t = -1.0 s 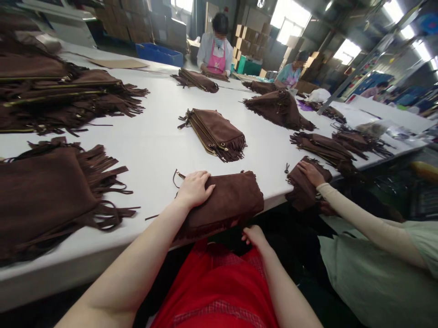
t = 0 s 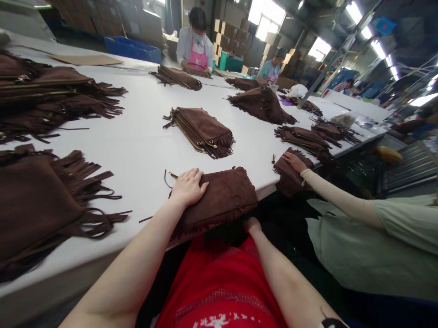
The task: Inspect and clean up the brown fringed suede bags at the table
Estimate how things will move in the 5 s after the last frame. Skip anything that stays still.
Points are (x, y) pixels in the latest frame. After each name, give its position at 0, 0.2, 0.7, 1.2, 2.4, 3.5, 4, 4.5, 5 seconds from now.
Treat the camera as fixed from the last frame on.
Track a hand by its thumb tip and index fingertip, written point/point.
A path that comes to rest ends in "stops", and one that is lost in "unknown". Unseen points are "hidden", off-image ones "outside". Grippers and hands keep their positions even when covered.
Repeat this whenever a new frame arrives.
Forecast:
brown fringed suede bag bundle: (216, 200) (216, 198) (216, 199) (217, 198) (206, 203) (222, 195) (213, 186) (223, 194) (222, 194)
right hand: (240, 219)/(241, 224) (238, 224)/(237, 231) (237, 216)/(237, 218) (234, 214)/(238, 222) (229, 221)/(229, 219) (229, 217)/(228, 216) unknown

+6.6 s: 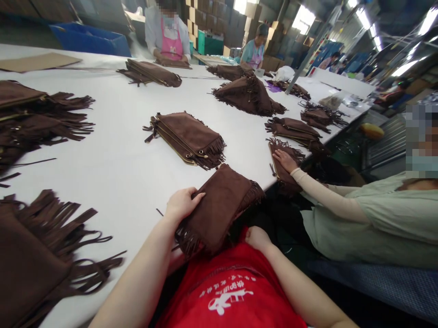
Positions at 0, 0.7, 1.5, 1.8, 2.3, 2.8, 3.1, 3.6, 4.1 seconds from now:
brown fringed suede bag bundle: (218, 208) (217, 207) (221, 199) (220, 201) (233, 189) stops
left hand: (204, 193)/(197, 199) (204, 193)/(198, 198) (203, 190)/(198, 196) (204, 190)/(201, 196) (223, 188)/(223, 192) (222, 192)/(220, 195) stops
right hand: (246, 241)/(248, 243) (226, 238)/(225, 238) (232, 238)/(228, 230) (230, 241)/(233, 246) (258, 217)/(254, 216) (250, 225)/(246, 213) (242, 220)/(239, 218) (241, 227)/(239, 230) (245, 223)/(247, 225)

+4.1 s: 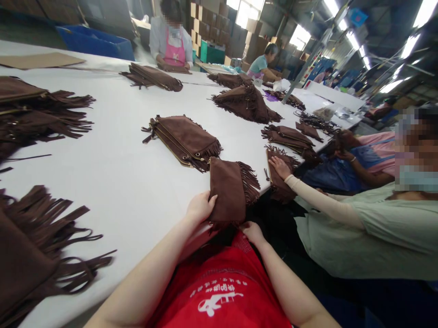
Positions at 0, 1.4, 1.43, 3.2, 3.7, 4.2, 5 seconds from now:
left hand: (216, 195)/(213, 199) (217, 195)/(213, 198) (217, 195)/(213, 198) (221, 200)/(219, 203) (219, 200)/(218, 205) (223, 202)/(219, 206) (224, 195)/(222, 183)
right hand: (239, 226)/(240, 229) (226, 223)/(225, 219) (225, 224)/(224, 222) unknown

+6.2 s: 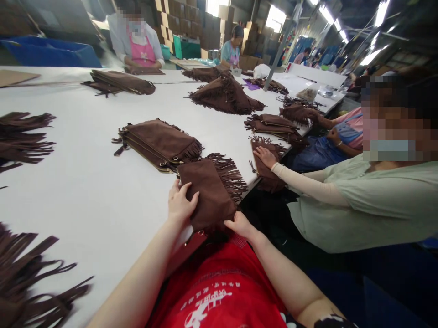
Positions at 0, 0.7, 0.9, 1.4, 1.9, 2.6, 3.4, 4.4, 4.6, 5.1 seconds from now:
brown fringed suede bag bundle: (209, 193) (205, 198) (206, 205) (204, 192) (192, 201) (193, 203) (192, 203) (198, 202) (194, 203) (195, 206)
left hand: (197, 193)/(191, 184) (190, 190)/(188, 183) (188, 190)/(187, 184) (189, 197)/(187, 181) (180, 195)/(175, 183) (180, 196)/(175, 183) (179, 196)/(176, 183) (181, 202)/(181, 187) stops
right hand: (223, 222)/(220, 218) (220, 230)/(216, 221) (214, 232)/(212, 226) (255, 160)/(254, 154) (214, 233)/(211, 226) (244, 222)/(242, 222) (249, 222)/(247, 223) (233, 225)/(230, 224) (242, 222)/(239, 221) (225, 220)/(223, 213)

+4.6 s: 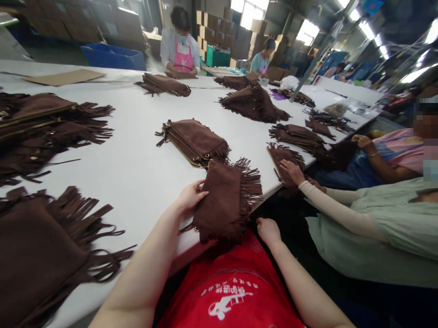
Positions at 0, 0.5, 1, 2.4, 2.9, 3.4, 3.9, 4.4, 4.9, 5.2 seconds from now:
brown fringed suede bag bundle: (221, 199) (223, 201) (218, 206) (219, 209) (219, 209) (221, 208) (220, 208) (219, 212) stops
left hand: (211, 193)/(210, 182) (213, 193)/(211, 182) (207, 183)/(206, 181) (213, 187)/(212, 187) (212, 187)/(210, 187) (212, 186)/(210, 187) (213, 186)/(210, 187) (214, 190)/(213, 189) stops
right hand: (260, 226)/(257, 225) (249, 220)/(246, 213) (233, 231)/(230, 231) (263, 230)/(262, 227) (234, 230)/(234, 231) (227, 229)/(225, 223) (252, 224)/(254, 224) (240, 230)/(238, 231) (259, 221)/(259, 214) (249, 220)/(247, 217)

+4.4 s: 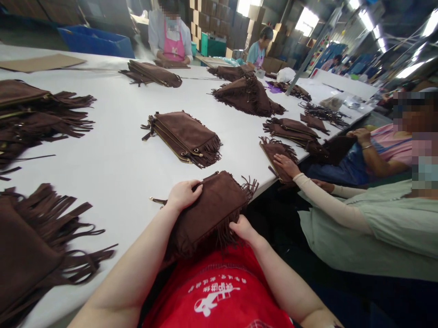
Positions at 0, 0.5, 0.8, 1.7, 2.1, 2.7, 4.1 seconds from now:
brown fringed suede bag bundle: (207, 209) (208, 209) (206, 212) (192, 230) (184, 224) (182, 233) (196, 227)
left hand: (202, 186)/(202, 185) (202, 186)/(202, 185) (203, 188)/(201, 187) (199, 207)/(197, 206) (195, 201)/(186, 203) (193, 204)/(177, 202) (211, 200)/(200, 196)
right hand: (229, 226)/(227, 226) (249, 216)/(249, 209) (238, 215)/(236, 213) (249, 215)/(240, 214) (252, 212)/(247, 214) (265, 219)/(260, 221) (253, 236)/(244, 231)

